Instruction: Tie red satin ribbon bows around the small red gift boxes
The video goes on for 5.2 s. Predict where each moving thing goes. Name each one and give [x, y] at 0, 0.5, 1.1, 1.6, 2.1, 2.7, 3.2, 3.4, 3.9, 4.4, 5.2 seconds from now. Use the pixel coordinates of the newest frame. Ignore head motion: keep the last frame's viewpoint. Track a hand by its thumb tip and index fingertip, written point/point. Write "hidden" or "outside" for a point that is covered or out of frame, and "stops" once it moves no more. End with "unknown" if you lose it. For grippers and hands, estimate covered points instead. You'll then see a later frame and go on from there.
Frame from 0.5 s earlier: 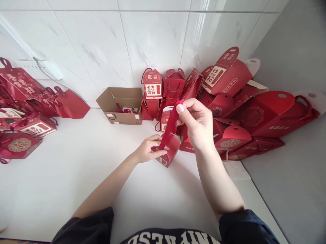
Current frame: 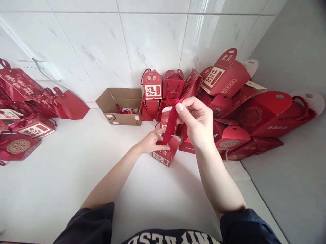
small red gift box: [166, 151] [167, 154] [167, 161] [167, 163] [169, 165] [171, 170] [166, 157] [166, 160] [172, 165] [172, 161] [164, 164]
red satin ribbon: [171, 125] [176, 123] [179, 128] [176, 133] [174, 135] [176, 139] [175, 133] [175, 135] [172, 137] [171, 133] [160, 146]
left hand: [171, 149]/[171, 147] [169, 154]/[170, 139] [170, 158]/[173, 152] [172, 159]/[172, 157] [175, 159]/[177, 158] [174, 165]/[178, 164] [166, 147]/[170, 148] [165, 148]/[170, 148] [178, 158]/[172, 157] [174, 153]/[168, 154] [167, 156]/[154, 162]
right hand: [176, 104]/[180, 113] [185, 98]/[187, 108] [193, 101]/[194, 111] [187, 115]/[187, 119] [183, 113]/[185, 122] [182, 113]/[188, 125] [185, 113]/[189, 125] [182, 114]/[186, 126] [179, 107]/[180, 118] [178, 106]/[177, 117] [167, 155]/[165, 152]

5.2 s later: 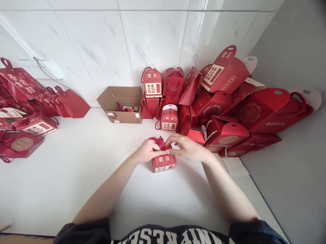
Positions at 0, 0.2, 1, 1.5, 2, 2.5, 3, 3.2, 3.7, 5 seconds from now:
small red gift box: [164, 160] [164, 160] [164, 159] [165, 158] [165, 153] [166, 152] [170, 158] [169, 157] [161, 159] [161, 161]
red satin ribbon: [160, 143] [160, 143] [178, 166] [169, 158] [168, 148] [176, 165] [171, 159] [170, 156] [165, 152] [157, 157]
left hand: [167, 153]/[155, 159] [166, 153]/[159, 159] [165, 152]/[169, 155] [163, 150]/[165, 154] [161, 146]/[163, 150] [163, 146]/[167, 147] [166, 149]/[167, 157] [168, 150]/[169, 156] [161, 152]/[159, 161] [156, 152]/[156, 159]
right hand: [167, 151]/[165, 148] [164, 149]/[164, 148] [237, 227]/[214, 220] [167, 145]/[174, 153] [172, 151]/[180, 158] [194, 165]/[192, 168] [167, 139]/[169, 139] [170, 127]/[173, 129] [183, 130]/[177, 132] [168, 158]/[167, 149]

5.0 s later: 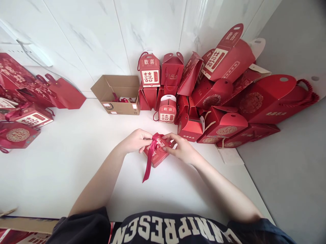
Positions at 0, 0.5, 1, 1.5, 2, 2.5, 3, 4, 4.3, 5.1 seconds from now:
red satin ribbon: [153, 148] [156, 146] [156, 146] [162, 141] [159, 138] [157, 138] [161, 136] [154, 139] stops
left hand: [152, 143]/[152, 149] [160, 142]/[160, 146] [159, 145]/[160, 148] [163, 148]/[162, 150] [162, 144]/[163, 149] [163, 145]/[163, 149] [162, 137]/[161, 148] [159, 148]/[163, 148] [160, 142]/[165, 148] [158, 147]/[161, 151]
right hand: [164, 148]/[163, 140] [166, 141]/[165, 145] [158, 148]/[162, 152] [154, 124]/[156, 125] [162, 124]/[162, 129] [160, 134]/[164, 144] [166, 131]/[168, 138] [148, 134]/[152, 136] [156, 129]/[154, 134] [161, 149]/[160, 143]

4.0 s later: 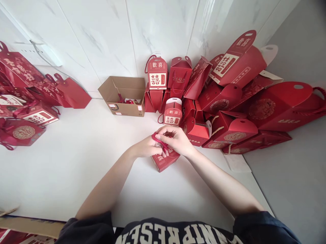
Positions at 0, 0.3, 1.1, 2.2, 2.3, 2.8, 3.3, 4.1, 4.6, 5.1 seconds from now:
red satin ribbon: [161, 142] [161, 142] [161, 142] [166, 141] [170, 139] [170, 142] [169, 145] [160, 141] [167, 147] [166, 149]
left hand: [165, 151]/[169, 151] [166, 145]/[171, 151] [164, 150]/[167, 154] [168, 149]/[168, 152] [169, 147]/[170, 152] [171, 148]/[171, 152] [169, 146]/[170, 150] stops
right hand: [156, 136]/[159, 139] [164, 131]/[161, 136] [168, 152]/[167, 146] [164, 139]/[166, 135] [172, 136]/[170, 125] [176, 136]/[170, 135] [169, 134]/[165, 134] [163, 133]/[158, 129] [173, 149]/[179, 150] [177, 160]/[178, 167]

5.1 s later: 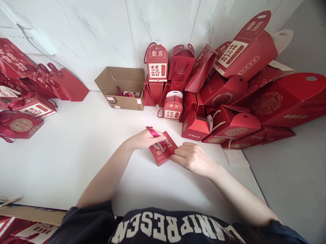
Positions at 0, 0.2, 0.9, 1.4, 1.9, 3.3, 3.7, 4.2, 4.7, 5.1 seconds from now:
red satin ribbon: [164, 144] [164, 144] [165, 144] [165, 144] [164, 147] [165, 148] [163, 147] [170, 142] [164, 145] [164, 145]
left hand: [168, 138]/[168, 144] [167, 146]/[168, 146] [165, 150]/[167, 147] [162, 142]/[166, 143] [161, 144]/[162, 147] [162, 146]/[165, 148] [162, 145]/[163, 148] [163, 145]/[163, 147] [164, 146]/[164, 147] [160, 152]/[159, 150]
right hand: [175, 154]/[176, 161] [174, 157]/[177, 163] [169, 141]/[164, 134] [170, 145]/[166, 142] [168, 144]/[165, 143] [173, 146]/[172, 144] [174, 142]/[173, 139] [200, 131]/[193, 132] [171, 144]/[174, 150] [174, 147]/[180, 151]

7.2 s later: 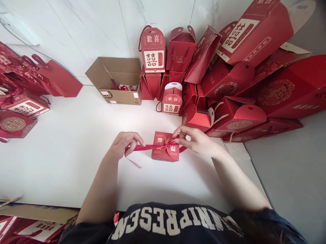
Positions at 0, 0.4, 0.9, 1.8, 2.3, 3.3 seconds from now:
left hand: [132, 136]/[142, 146] [150, 141]/[149, 145] [157, 146]/[159, 147] [156, 141]/[156, 145] [155, 137]/[153, 143] [156, 142]/[145, 151]
right hand: [176, 140]/[175, 139] [174, 145]/[179, 145] [171, 140]/[177, 145] [171, 137]/[175, 139] [170, 136]/[173, 140] [171, 140]/[180, 146]

